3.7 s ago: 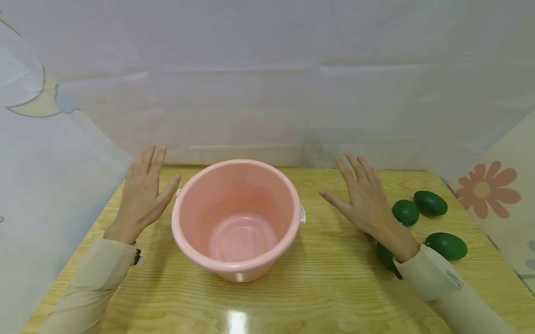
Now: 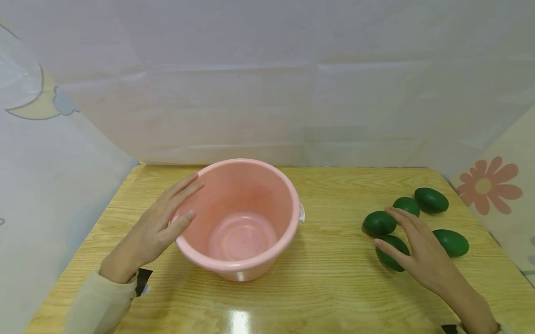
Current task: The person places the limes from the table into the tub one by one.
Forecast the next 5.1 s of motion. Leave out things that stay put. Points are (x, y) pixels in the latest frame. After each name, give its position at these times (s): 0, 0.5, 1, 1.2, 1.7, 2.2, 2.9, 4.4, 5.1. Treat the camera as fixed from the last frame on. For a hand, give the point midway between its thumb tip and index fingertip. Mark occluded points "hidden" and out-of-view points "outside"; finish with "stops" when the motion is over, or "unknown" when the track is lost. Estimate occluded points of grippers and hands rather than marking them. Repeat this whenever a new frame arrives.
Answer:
green lime: (392, 252) (392, 252) (392, 252) (392, 252) (392, 252) (393, 252) (394, 251) (363, 227) (349, 215)
right hand: (387, 225) (390, 230) (390, 238) (392, 240) (394, 245) (393, 249) (393, 249) (369, 229) (356, 219)

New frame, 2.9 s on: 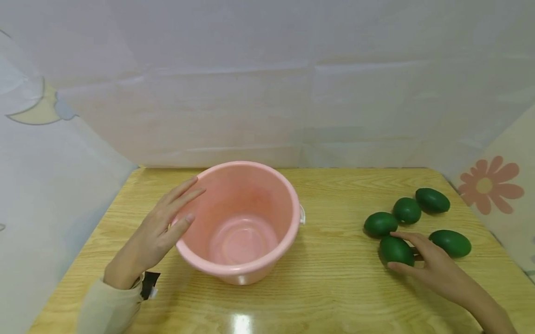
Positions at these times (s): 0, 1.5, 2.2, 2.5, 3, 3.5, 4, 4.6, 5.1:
green lime: (396, 252) (367, 229) (353, 217) (346, 211) (334, 203) (316, 195) (299, 191) (282, 191) (273, 194)
right hand: (395, 251) (371, 230) (358, 220) (353, 214) (339, 207) (321, 200) (303, 196) (285, 196) (274, 198)

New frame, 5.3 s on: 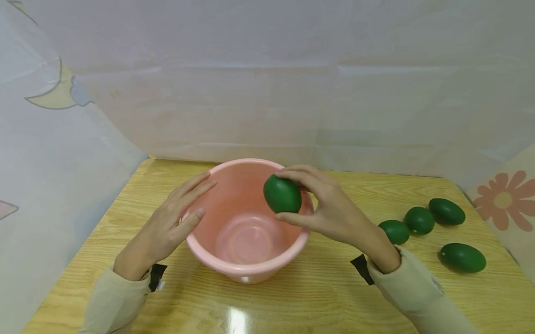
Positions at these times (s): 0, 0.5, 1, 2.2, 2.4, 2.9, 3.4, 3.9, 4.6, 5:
green lime: (283, 195) (275, 199) (270, 202) (269, 207) (270, 207) (270, 206) (228, 231) stops
right hand: (282, 200) (273, 204) (267, 207) (267, 211) (267, 211) (268, 209) (269, 207) (267, 206) (265, 203) (267, 200)

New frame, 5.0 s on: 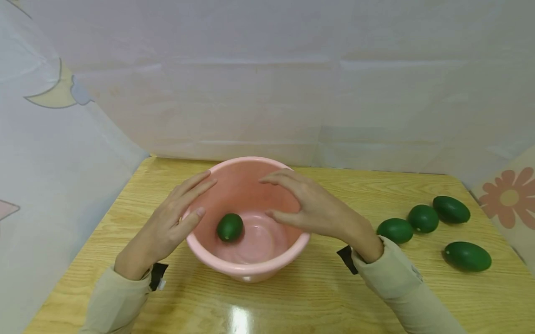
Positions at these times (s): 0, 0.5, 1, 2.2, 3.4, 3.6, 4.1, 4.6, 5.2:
right hand: (268, 200) (280, 195) (296, 196) (339, 202) (362, 220) (365, 221) (374, 227) (382, 229) (387, 229)

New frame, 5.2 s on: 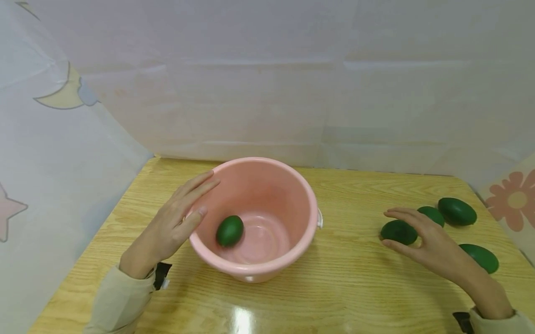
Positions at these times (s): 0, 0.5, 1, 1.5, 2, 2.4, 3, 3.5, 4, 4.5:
green lime: (399, 233) (399, 233) (399, 233) (399, 233) (398, 233) (399, 233) (398, 234) (396, 232) (392, 229) (385, 225)
right hand: (390, 231) (395, 235) (398, 234) (400, 236) (400, 235) (399, 235) (398, 235) (395, 233) (392, 231) (384, 228)

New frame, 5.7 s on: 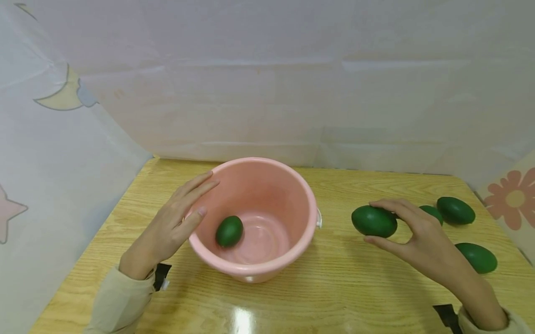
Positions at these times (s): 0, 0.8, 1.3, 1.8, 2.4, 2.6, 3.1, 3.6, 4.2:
green lime: (374, 221) (367, 218) (360, 210) (350, 202) (331, 196) (324, 196) (307, 194) (295, 194) (282, 195)
right hand: (375, 225) (371, 222) (361, 214) (353, 207) (332, 199) (324, 200) (308, 200) (295, 200) (283, 201)

